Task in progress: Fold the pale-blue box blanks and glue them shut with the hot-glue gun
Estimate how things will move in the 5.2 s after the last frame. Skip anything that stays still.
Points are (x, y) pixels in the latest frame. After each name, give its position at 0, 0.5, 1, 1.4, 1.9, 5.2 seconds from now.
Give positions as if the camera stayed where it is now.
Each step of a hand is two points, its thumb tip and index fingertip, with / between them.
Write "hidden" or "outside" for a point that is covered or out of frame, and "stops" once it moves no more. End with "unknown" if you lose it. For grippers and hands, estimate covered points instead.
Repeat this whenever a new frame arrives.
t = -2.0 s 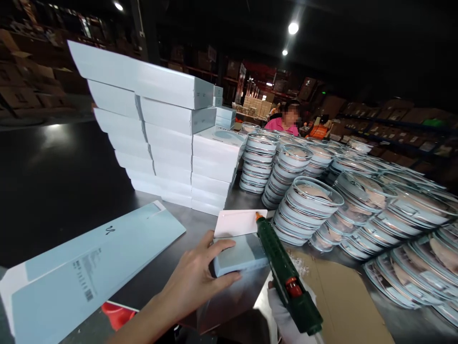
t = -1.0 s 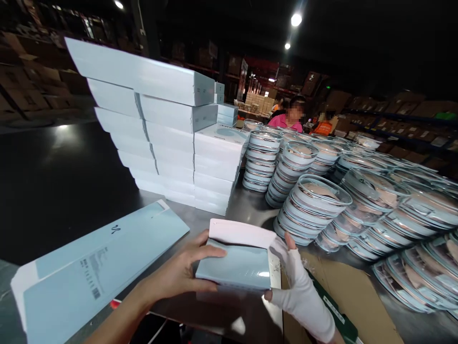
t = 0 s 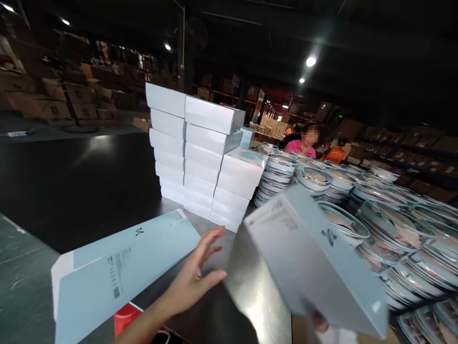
pale-blue carton: (315, 263) (245, 148) (250, 153) stops
pale-blue carton: (125, 268) (125, 268) (132, 256) (175, 280) (246, 309) outside
left hand: (223, 267)/(225, 231) (166, 240)/(169, 232) (145, 217)/(128, 231) (179, 255)/(163, 250) (223, 338)/(244, 282) outside/(235, 338)
right hand: (305, 282)/(308, 259) (243, 162)/(255, 141) (259, 310)/(254, 291) (255, 303)/(264, 281) (272, 312)/(259, 314) outside

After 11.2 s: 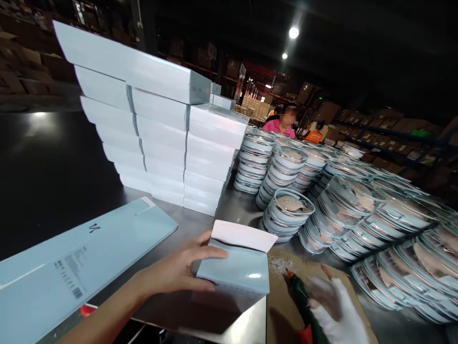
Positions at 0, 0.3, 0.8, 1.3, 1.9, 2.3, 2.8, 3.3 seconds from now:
green hot-glue gun: (303, 306) (315, 320) stops
pale-blue carton: (236, 269) (235, 272) (229, 267) (329, 172) (226, 96) (223, 99) stops
pale-blue carton: (79, 263) (79, 263) (79, 263) (79, 263) (84, 255) (83, 251) (182, 285) (241, 264)
left hand: (213, 287)/(229, 258) (212, 284)/(213, 245) (214, 270)/(219, 263) (170, 232)/(180, 221) (118, 220)/(100, 218) (91, 212)/(67, 214) (179, 295)/(187, 247) (217, 257)/(216, 220)
right hand: (300, 299)/(313, 257) (259, 299)/(269, 252) (263, 293)/(278, 259) (293, 203)/(346, 177) (224, 117)/(237, 72) (243, 275)/(243, 258) (236, 319)/(220, 303) (272, 264)/(289, 229)

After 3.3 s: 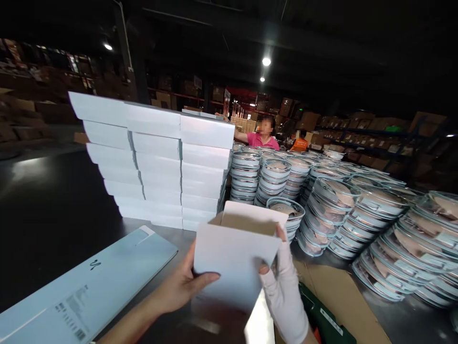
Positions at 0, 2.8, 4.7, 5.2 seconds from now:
pale-blue carton: (236, 268) outside (225, 331) (252, 296)
oval blue-rimmed pouches: (286, 210) (286, 210) (283, 214) (285, 228)
left hand: (215, 266)/(212, 234) outside/(217, 325) outside/(209, 299) (222, 292)/(238, 271)
right hand: (262, 263)/(274, 230) (314, 339)/(316, 323) (269, 218)/(272, 213) unknown

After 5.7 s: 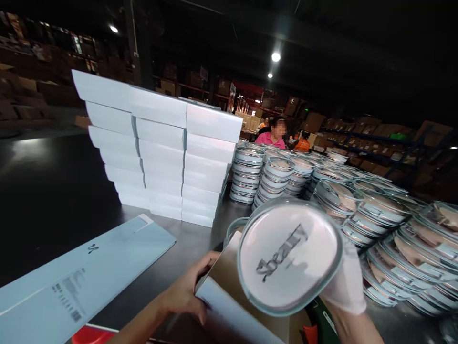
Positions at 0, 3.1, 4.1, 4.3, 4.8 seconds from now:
green hot-glue gun: (321, 323) hidden (308, 298) stops
pale-blue carton: (233, 306) (233, 287) (198, 279) (183, 267) (242, 246)
short stack of oval pouches: (274, 238) (274, 238) (246, 238) (263, 232) (278, 224)
left hand: (207, 332)/(229, 263) (211, 313)/(225, 277) (174, 255)/(171, 250) (159, 245)/(153, 242) (201, 255)/(196, 238)

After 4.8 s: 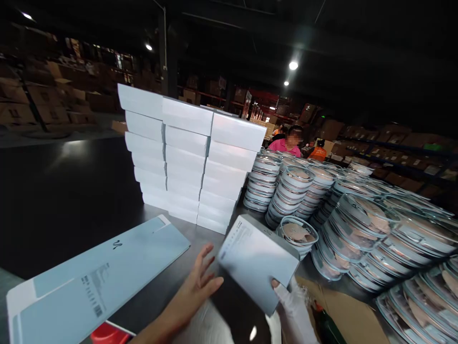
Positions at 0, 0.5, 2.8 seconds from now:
pale-blue carton: (258, 261) (248, 223) (232, 215)
pale-blue carton: (100, 277) (110, 275) (259, 339)
left hand: (217, 267)/(211, 246) (121, 239)/(115, 231) unknown
right hand: (268, 277)/(267, 261) (244, 242)/(247, 227) (279, 314)/(269, 310)

